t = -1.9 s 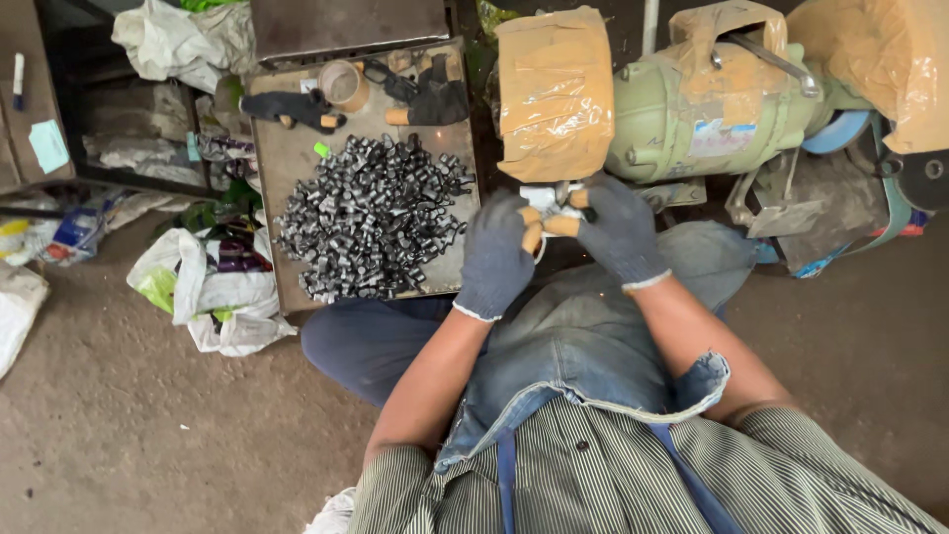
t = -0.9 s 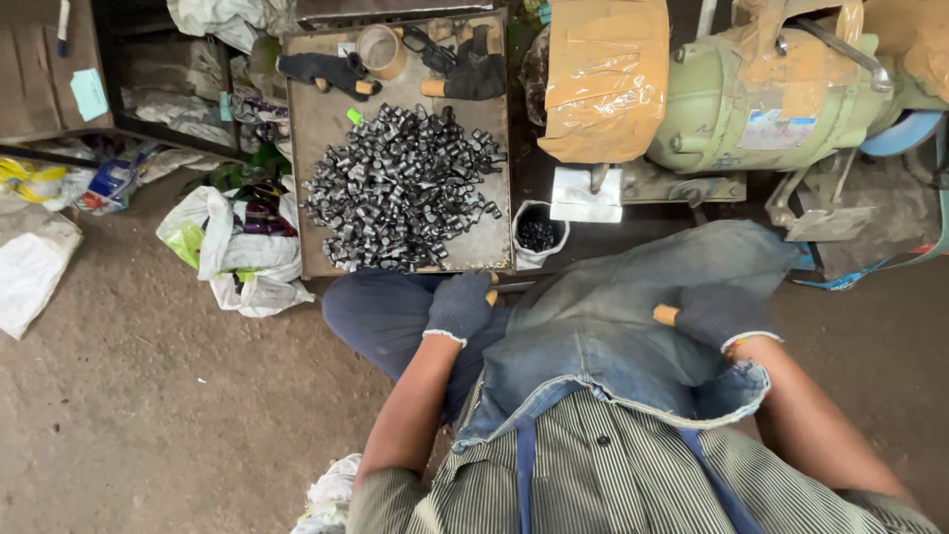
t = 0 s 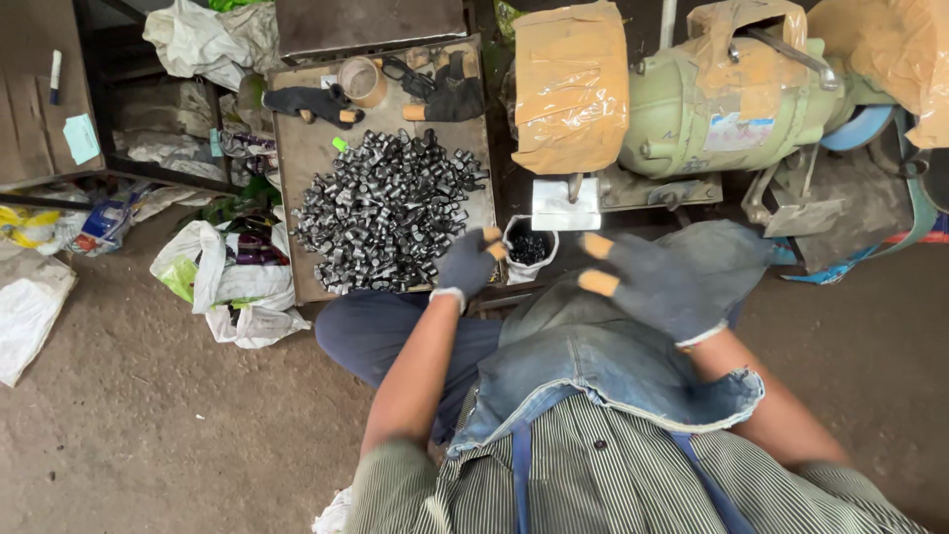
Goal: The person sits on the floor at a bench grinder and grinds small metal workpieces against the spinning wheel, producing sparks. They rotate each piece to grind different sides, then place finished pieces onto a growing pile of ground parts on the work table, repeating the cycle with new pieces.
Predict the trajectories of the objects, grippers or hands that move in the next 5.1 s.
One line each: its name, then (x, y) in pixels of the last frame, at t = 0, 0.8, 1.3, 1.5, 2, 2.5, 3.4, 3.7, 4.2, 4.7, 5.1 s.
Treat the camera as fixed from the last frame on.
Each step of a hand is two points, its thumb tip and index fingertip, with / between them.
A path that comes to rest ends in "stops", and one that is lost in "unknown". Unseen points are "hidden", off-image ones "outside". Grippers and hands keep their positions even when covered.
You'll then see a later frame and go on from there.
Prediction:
small metal workpiece: (506, 245) (575, 200) (567, 202) (564, 203) (563, 261) hidden hidden hidden hidden hidden hidden
small metal workpiece: hidden hidden hidden hidden hidden hidden (573, 201) (568, 203) (553, 206) hidden hidden
left hand: (516, 234)/(509, 216) (565, 210)/(554, 189) (540, 212)/(538, 198) (543, 217)/(538, 198) (550, 267)/(545, 250) (452, 218)/(452, 198) (562, 214)/(554, 191) (543, 215)/(541, 201) (546, 221)/(536, 207) (455, 236)/(451, 213) (528, 271)/(522, 252)
right hand: (600, 293)/(583, 274) (575, 214)/(586, 200) (566, 212)/(583, 193) (564, 218)/(588, 199) (577, 268)/(594, 258) (578, 271)/(597, 264) (574, 215)/(585, 198) (570, 214)/(576, 190) (561, 210)/(584, 195) (580, 271)/(593, 262) (556, 302)/(546, 270)

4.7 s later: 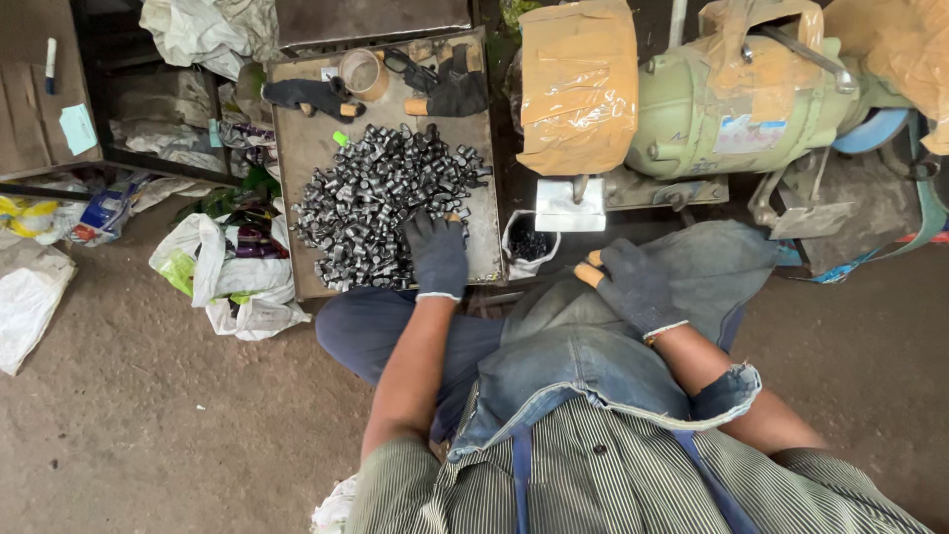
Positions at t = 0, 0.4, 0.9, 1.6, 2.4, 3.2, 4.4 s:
small metal workpiece: hidden (535, 269) (579, 201) (563, 204) hidden hidden hidden
small metal workpiece: hidden hidden hidden hidden hidden (564, 245) (569, 203)
left hand: (456, 234)/(453, 210) (530, 271)/(525, 251) (568, 212)/(560, 189) (547, 217)/(541, 200) (478, 227)/(465, 197) (563, 277)/(562, 252) (549, 211)/(545, 201)
right hand: (582, 271)/(596, 262) (558, 304)/(548, 272) (578, 216)/(589, 197) (563, 217)/(588, 197) (578, 268)/(587, 253) (574, 254)/(570, 238) (571, 214)/(590, 198)

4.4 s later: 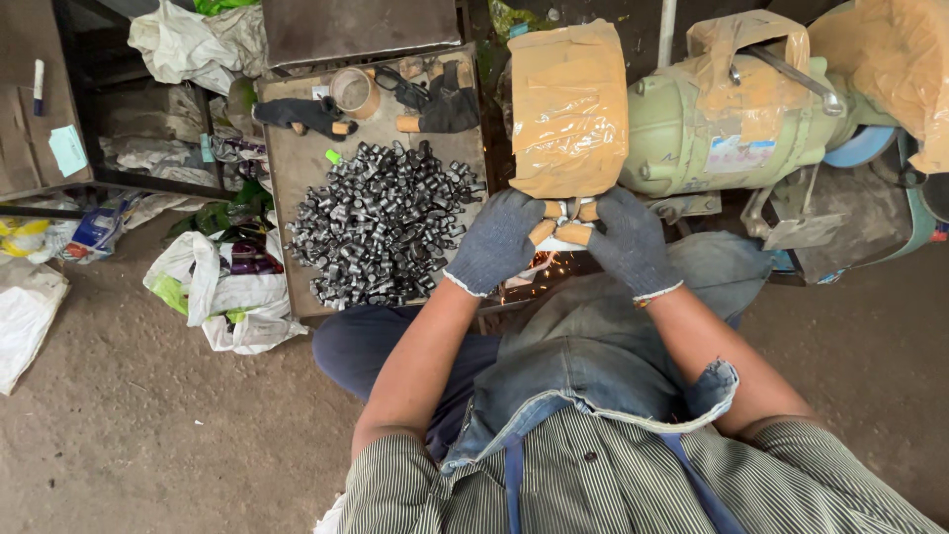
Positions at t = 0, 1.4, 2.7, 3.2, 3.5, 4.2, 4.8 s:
small metal workpiece: hidden (563, 260) (553, 221) hidden hidden hidden hidden
left hand: (543, 228)/(539, 218) (551, 270)/(550, 250) (542, 232)/(536, 218) (485, 245)/(490, 219) (478, 246)/(484, 222) (563, 237)/(551, 208) (543, 227)/(541, 214)
right hand: (565, 231)/(584, 215) (573, 276)/(578, 254) (558, 225)/(582, 207) (580, 281)/(588, 270) (569, 295)/(579, 281) (577, 244)/(587, 224) (564, 231)/(577, 210)

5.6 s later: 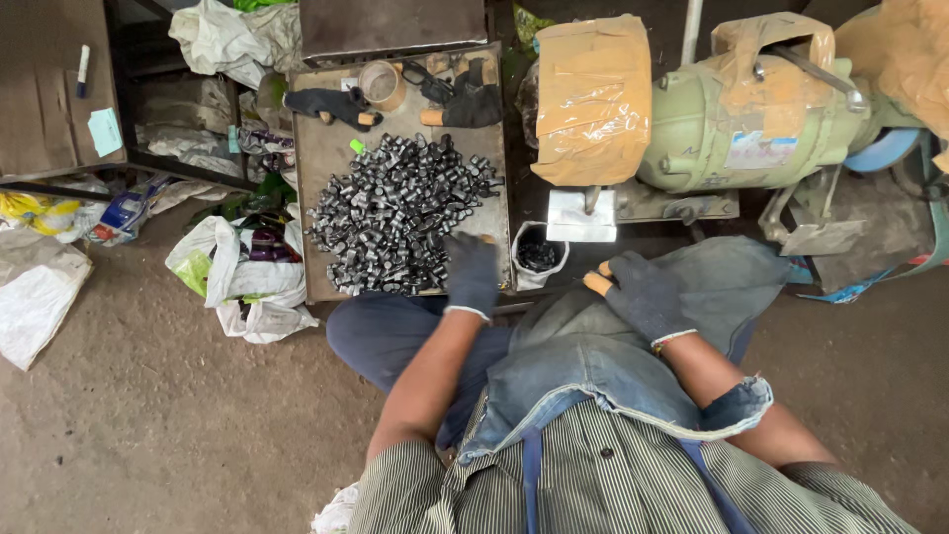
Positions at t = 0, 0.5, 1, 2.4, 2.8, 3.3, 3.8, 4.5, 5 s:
small metal workpiece: hidden hidden (593, 225) (587, 263) hidden hidden hidden hidden hidden
small metal workpiece: hidden hidden hidden hidden hidden (579, 253) (588, 214) (566, 214) hidden
left hand: (485, 254)/(481, 237) (485, 263)/(488, 235) (575, 241)/(566, 211) (566, 281)/(566, 257) (446, 224)/(438, 197) (564, 261)/(563, 236) (573, 223)/(570, 204) (555, 224)/(547, 211) (473, 254)/(467, 236)
right hand: (590, 280)/(606, 271) (579, 283)/(589, 272) (603, 243)/(613, 223) (591, 280)/(605, 248) (591, 280)/(600, 264) (580, 271)/(589, 239) (586, 229)/(596, 213) (573, 221)/(603, 206) (590, 279)/(598, 263)

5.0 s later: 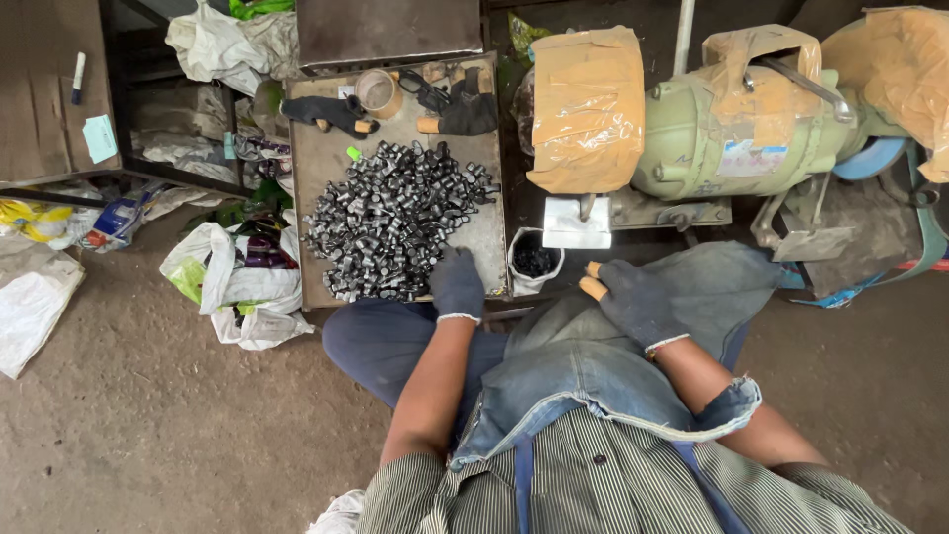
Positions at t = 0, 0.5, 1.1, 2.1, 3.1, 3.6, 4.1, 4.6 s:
small metal workpiece: hidden (566, 303) (581, 221) (582, 271) hidden hidden hidden hidden
small metal workpiece: hidden hidden hidden hidden (568, 260) (587, 218) (577, 221) (564, 221)
left hand: (469, 260)/(463, 242) (554, 296)/(554, 252) (568, 230)/(564, 213) (564, 286)/(564, 266) (560, 291)/(554, 258) (574, 227)/(571, 201) (556, 230)/(558, 217) (556, 235)/(550, 221)
right hand: (585, 285)/(592, 269) (568, 323)/(560, 288) (582, 236)/(589, 212) (589, 287)/(603, 254) (575, 265)/(557, 259) (590, 234)/(599, 219) (578, 234)/(584, 214) (573, 228)/(599, 211)

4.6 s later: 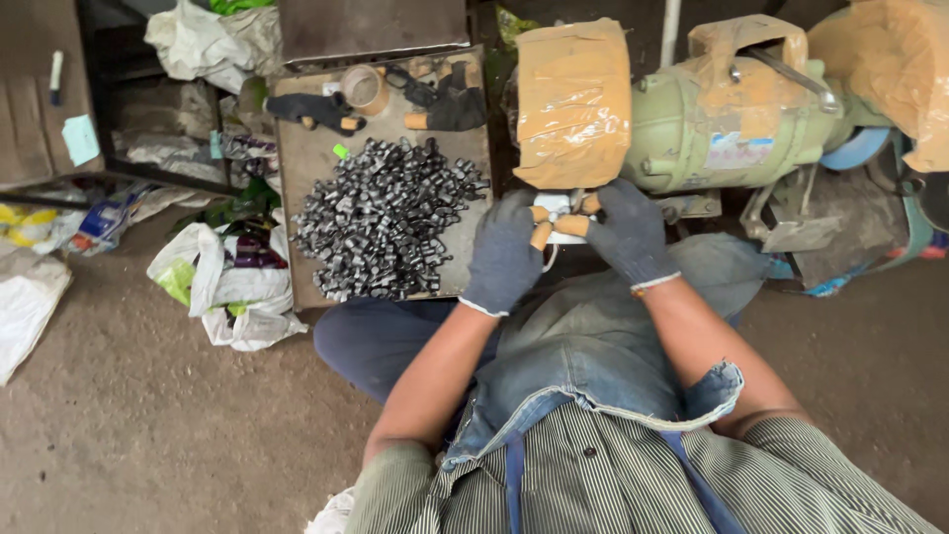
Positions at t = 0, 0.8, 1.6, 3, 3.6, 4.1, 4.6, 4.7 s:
small metal workpiece: hidden hidden (567, 233) (572, 221) (553, 218) hidden hidden hidden
left hand: (547, 231)/(540, 216) (435, 207)/(433, 190) (540, 245)/(549, 223) (552, 232)/(553, 215) (540, 231)/(538, 212) (471, 254)/(474, 232) (487, 250)/(479, 225) (519, 268)/(513, 239)
right hand: (563, 223)/(589, 206) (572, 285)/(584, 270) (579, 250)/(592, 222) (575, 233)/(577, 211) (565, 222)/(590, 207) (610, 303)/(592, 288) (553, 306)/(555, 261) (548, 296)/(550, 260)

